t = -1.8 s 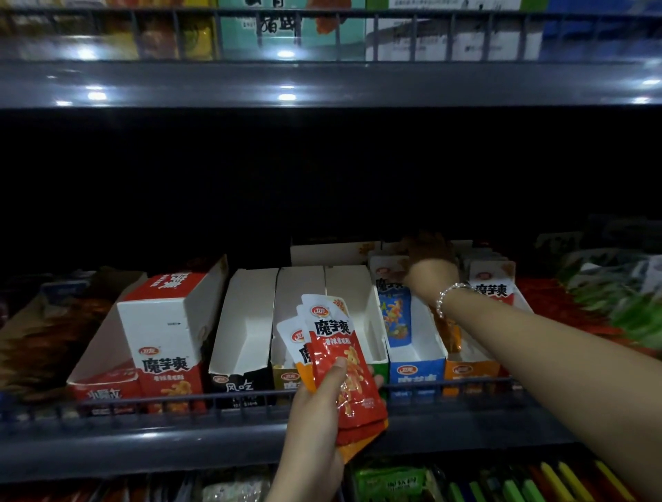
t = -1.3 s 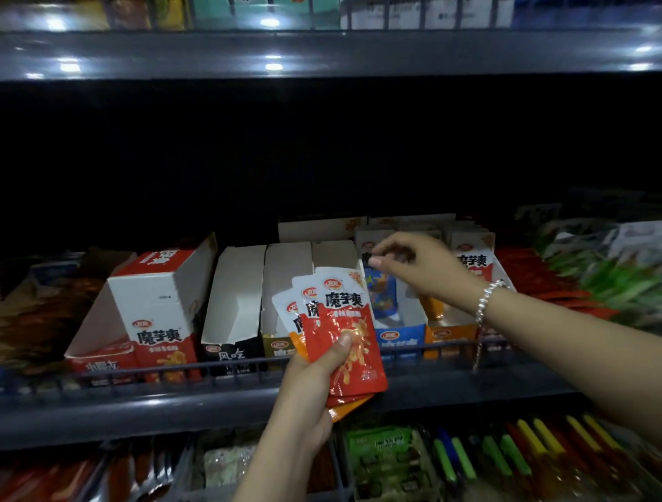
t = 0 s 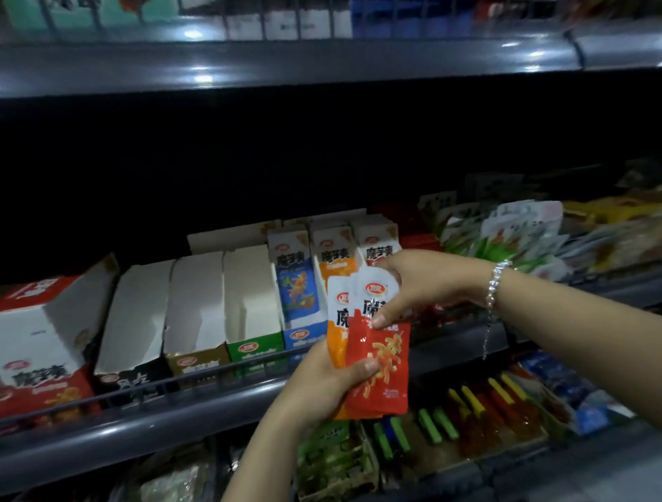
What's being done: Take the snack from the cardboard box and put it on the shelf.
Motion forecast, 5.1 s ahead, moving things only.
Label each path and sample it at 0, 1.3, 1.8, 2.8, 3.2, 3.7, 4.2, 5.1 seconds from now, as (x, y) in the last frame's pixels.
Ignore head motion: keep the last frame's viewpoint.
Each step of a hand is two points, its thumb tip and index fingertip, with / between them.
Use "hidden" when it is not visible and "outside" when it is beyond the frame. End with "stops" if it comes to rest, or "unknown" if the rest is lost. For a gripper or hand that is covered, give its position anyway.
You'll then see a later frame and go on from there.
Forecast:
red snack packets: (379, 344) (385, 263) (381, 271) (385, 281) stops
orange snack packet: (340, 336) (353, 327) (353, 327) (306, 295) (346, 235) (337, 275) (338, 275) (341, 283)
left hand: (380, 364)/(373, 336) (364, 313)/(371, 303) (364, 315)/(366, 303) (295, 313)/(284, 294) (339, 315)/(339, 295) (339, 339)/(344, 317) (336, 359)/(337, 326) outside
right hand: (370, 326)/(368, 299) (384, 248)/(391, 233) (383, 259)/(376, 219) (303, 278)/(299, 236) (344, 219)/(356, 195) (338, 250)/(345, 239) (341, 253)/(342, 231) outside

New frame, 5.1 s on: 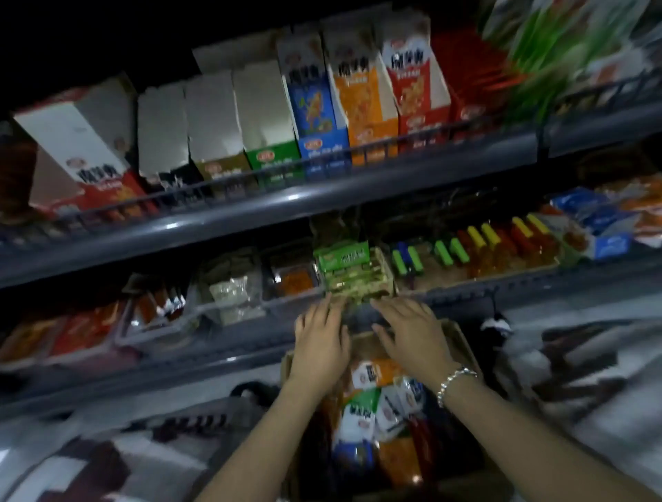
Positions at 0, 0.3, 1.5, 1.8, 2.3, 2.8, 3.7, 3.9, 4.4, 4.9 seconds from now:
orange snack packet: (376, 373) (376, 373) (376, 373) (388, 370) (374, 372) (396, 390) (426, 414) (427, 417) (410, 400) (388, 360)
green snack packets: hidden hidden hidden hidden (377, 346) (393, 359) (413, 385) (414, 389) (390, 375) (369, 344)
left hand: (345, 322)/(342, 292) (357, 385)/(354, 362) (363, 361)/(351, 367) (386, 372)/(373, 374) (367, 376)/(357, 368) (375, 386)/(364, 382) (373, 400)/(368, 396) (375, 398)/(356, 397) (367, 377)/(367, 377) (373, 354)/(381, 359)
right hand: (374, 331)/(372, 310) (393, 405)/(389, 378) (401, 387)/(403, 373) (403, 390)/(405, 379) (390, 373)/(404, 379) (402, 380)/(408, 372) (427, 400)/(431, 394) (427, 402)/(430, 397) (417, 385)/(420, 380) (391, 348)/(395, 339)

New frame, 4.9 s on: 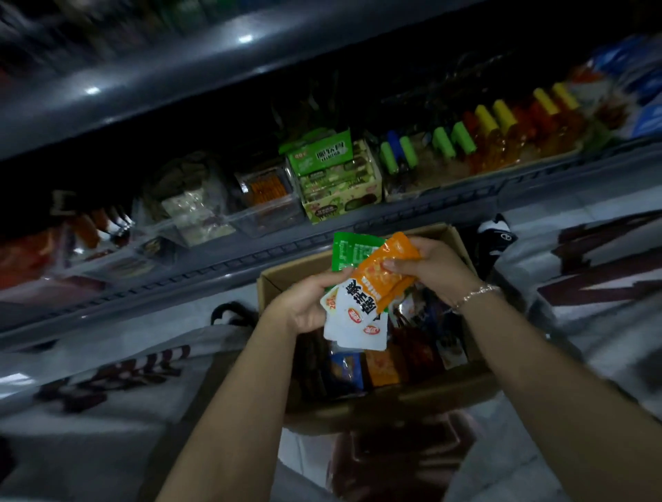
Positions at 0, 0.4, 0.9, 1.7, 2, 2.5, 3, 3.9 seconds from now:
orange snack packet: (376, 279) (338, 224) (322, 174) (336, 146) (363, 104) (379, 118) (231, 126) outside
green snack packets: (354, 264) (302, 190) (283, 124) (314, 139) (328, 159) (295, 106) (264, 84) outside
left hand: (359, 274)/(368, 280) (320, 217)/(333, 227) (311, 144)/(328, 160) (330, 189)/(316, 78) (337, 196)/(329, 95) (254, 98)/(229, 92) (226, 35)/(256, 38) outside
right hand: (380, 266)/(385, 257) (342, 198)/(362, 175) (346, 120)/(341, 104) (349, 35)/(322, 104) (334, 132)/(324, 137) (334, 117)/(336, 107) (286, 103)/(282, 119) outside

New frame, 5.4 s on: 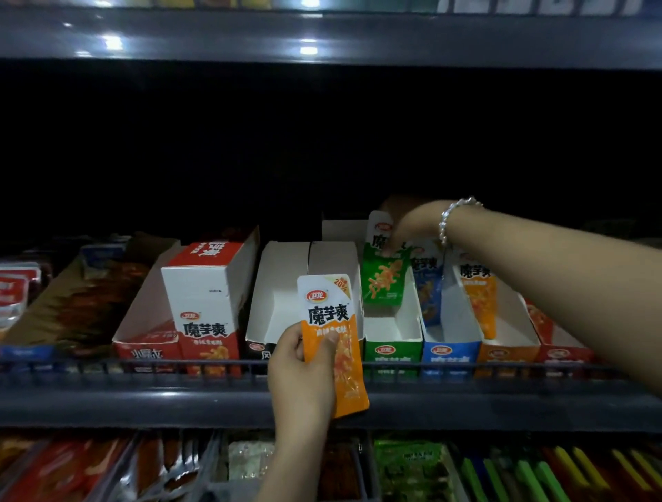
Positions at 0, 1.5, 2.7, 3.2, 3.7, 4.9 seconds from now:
orange snack packet: (334, 345) (360, 341) (487, 279) (478, 291) (486, 295) hidden
green snack packets: (385, 261) (384, 282) (389, 275) (389, 275) (389, 275) hidden
left hand: (330, 328)/(331, 326) (359, 329)/(357, 323) (491, 372)/(488, 344) (483, 373)/(486, 342) (486, 387)/(488, 343) outside
right hand: (379, 253)/(385, 222) (368, 249)/(365, 250) (494, 245)/(499, 222) (482, 267)/(488, 246) (503, 295)/(512, 252) outside

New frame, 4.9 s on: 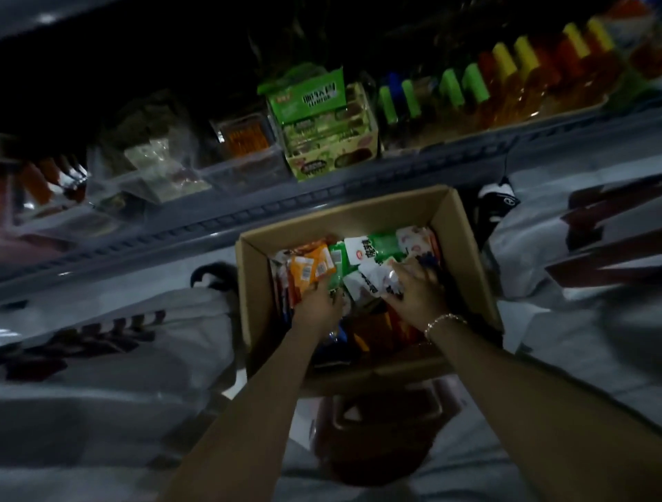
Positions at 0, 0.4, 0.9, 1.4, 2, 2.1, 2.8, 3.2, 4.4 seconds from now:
blue snack packet: (398, 273) (413, 269) (402, 271) (391, 299) (390, 302) (388, 304) (352, 306) (342, 272) (360, 93)
blue snack packet: hidden hidden hidden hidden hidden hidden (322, 303) (311, 278) (267, 79)
red snack packet: hidden (393, 299) (393, 299) hidden hidden hidden hidden hidden (253, 138)
green snack packet: hidden hidden hidden hidden hidden hidden hidden (308, 314) (210, 110)
left hand: (340, 288)/(331, 264) (355, 286)/(341, 273) (359, 278)/(347, 276) (383, 268)/(361, 270) (364, 290)/(354, 287) (360, 291)/(353, 289) (318, 281)/(316, 288) (295, 237)/(310, 244) (251, 51)/(256, 47)
right hand: (382, 290)/(390, 258) (397, 285)/(407, 255) (392, 280)/(410, 249) (389, 282)/(404, 255) (381, 290)/(402, 268) (377, 291)/(399, 271) (341, 288)/(346, 276) (330, 252)/(336, 237) (320, 6)/outside

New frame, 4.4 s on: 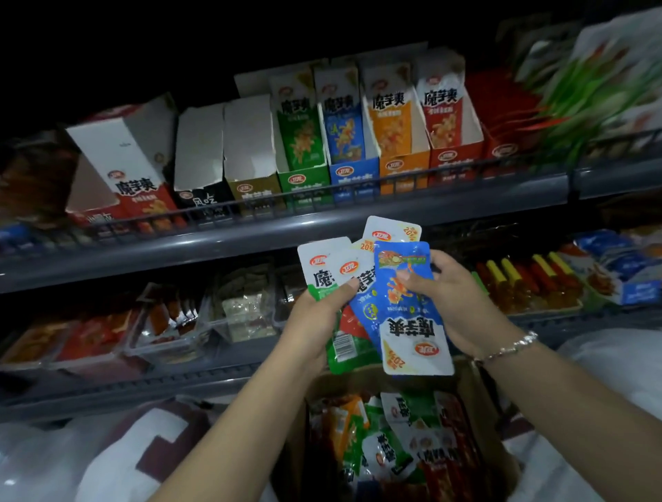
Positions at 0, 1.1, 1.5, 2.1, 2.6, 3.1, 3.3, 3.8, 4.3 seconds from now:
blue snack packet: (411, 307) (411, 260) (393, 268) (406, 290) (420, 268) (428, 272) (427, 276) (437, 267) (419, 272)
blue snack packet: (364, 295) (369, 304) (364, 299) (375, 311) (390, 281) (399, 272) (400, 270) (405, 264) hidden
red snack packet: (352, 321) (325, 281) (318, 278) (343, 278) (356, 268) (387, 287) (384, 290) (395, 282) (379, 290)
green snack packet: (333, 305) (311, 299) (306, 293) (328, 300) (332, 295) (348, 289) (342, 288) (339, 287) (356, 287)
left hand: (360, 285)/(360, 281) (352, 275)/(356, 266) (354, 278)/(349, 265) (367, 282)/(372, 272) (366, 294)/(368, 277) (353, 279)/(360, 276) (342, 277)/(341, 272) (364, 267)/(346, 267) (360, 265)/(384, 273)
right hand: (394, 273)/(398, 261) (426, 247)/(435, 243) (406, 273)/(430, 268) (388, 286)/(407, 284) (409, 264)/(401, 262) (414, 264)/(411, 256) (411, 268)/(407, 263) (425, 260)/(409, 253) (407, 268)/(403, 255)

